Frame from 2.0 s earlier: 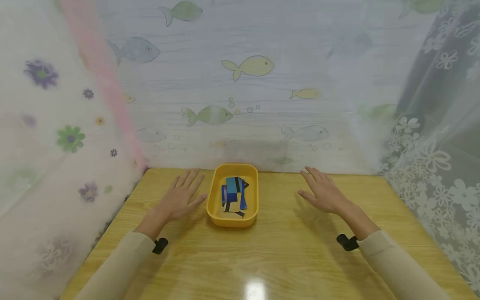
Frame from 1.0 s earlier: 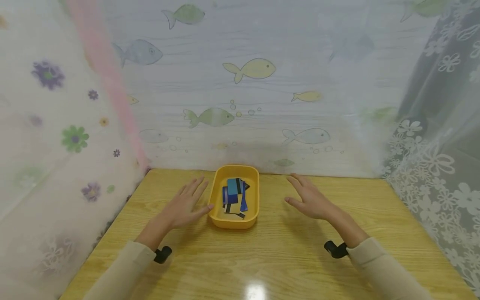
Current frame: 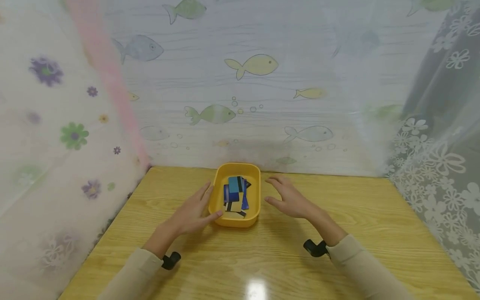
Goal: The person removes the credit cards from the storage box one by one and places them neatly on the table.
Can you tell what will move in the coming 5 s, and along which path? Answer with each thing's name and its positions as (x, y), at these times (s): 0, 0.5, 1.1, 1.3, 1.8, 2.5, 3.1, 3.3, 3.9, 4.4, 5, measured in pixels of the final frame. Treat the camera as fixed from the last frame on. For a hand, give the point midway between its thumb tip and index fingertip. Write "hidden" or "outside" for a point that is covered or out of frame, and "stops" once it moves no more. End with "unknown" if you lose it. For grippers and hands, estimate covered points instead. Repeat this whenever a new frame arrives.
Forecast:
right hand: (263, 189) (249, 187) (236, 186) (233, 185) (232, 189) (232, 194) (236, 187) (236, 184) (238, 180) (237, 184) (238, 185)

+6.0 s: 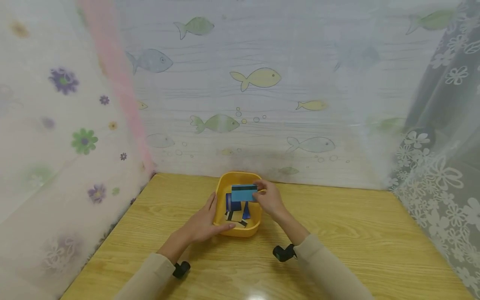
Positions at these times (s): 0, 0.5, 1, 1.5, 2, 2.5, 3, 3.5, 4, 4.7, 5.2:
light blue card with black stripe: (244, 193) (247, 196) (253, 197) (260, 196) (268, 195) (274, 194) (279, 194) (284, 193) (286, 195) stops
right hand: (250, 189) (253, 191) (259, 191) (266, 191) (274, 189) (280, 188) (286, 188) (290, 187) (292, 191) (292, 193) (290, 194)

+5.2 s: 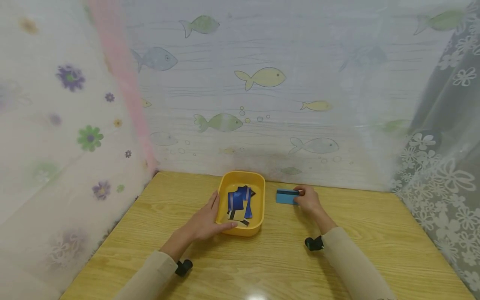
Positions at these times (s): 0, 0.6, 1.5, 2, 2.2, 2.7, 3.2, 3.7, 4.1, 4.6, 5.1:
right hand: (292, 194) (291, 195) (292, 200) (292, 196) (291, 195) (283, 195) (272, 198) (265, 200) (259, 201) (252, 201) (240, 202)

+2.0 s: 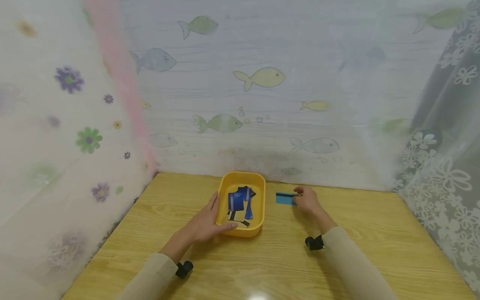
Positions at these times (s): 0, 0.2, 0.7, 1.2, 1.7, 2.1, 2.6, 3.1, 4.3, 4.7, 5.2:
right hand: (291, 194) (290, 192) (282, 192) (271, 194) (264, 196) (258, 197) (251, 197) (239, 197) stops

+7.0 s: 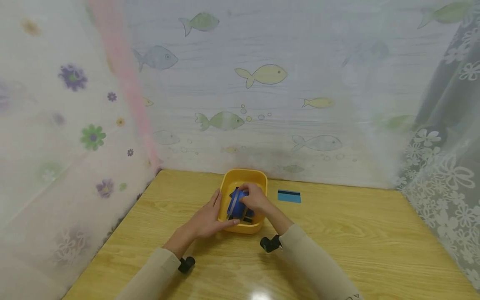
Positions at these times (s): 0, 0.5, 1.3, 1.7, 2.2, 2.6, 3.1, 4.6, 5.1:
dark blue card with silver stripe: (238, 204) (241, 206) (252, 210) (256, 209) (259, 210) (262, 210) (267, 207) (311, 204) (316, 201)
right hand: (237, 195) (241, 195) (250, 199) (255, 199) (260, 200) (264, 203) (270, 201) (314, 199) (320, 197)

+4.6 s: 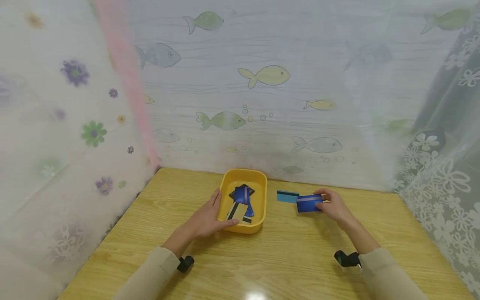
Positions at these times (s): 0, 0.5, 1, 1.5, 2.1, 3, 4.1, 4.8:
right hand: (313, 199) (319, 198) (319, 197) (318, 197) (317, 198) (316, 196) (298, 196) (284, 197)

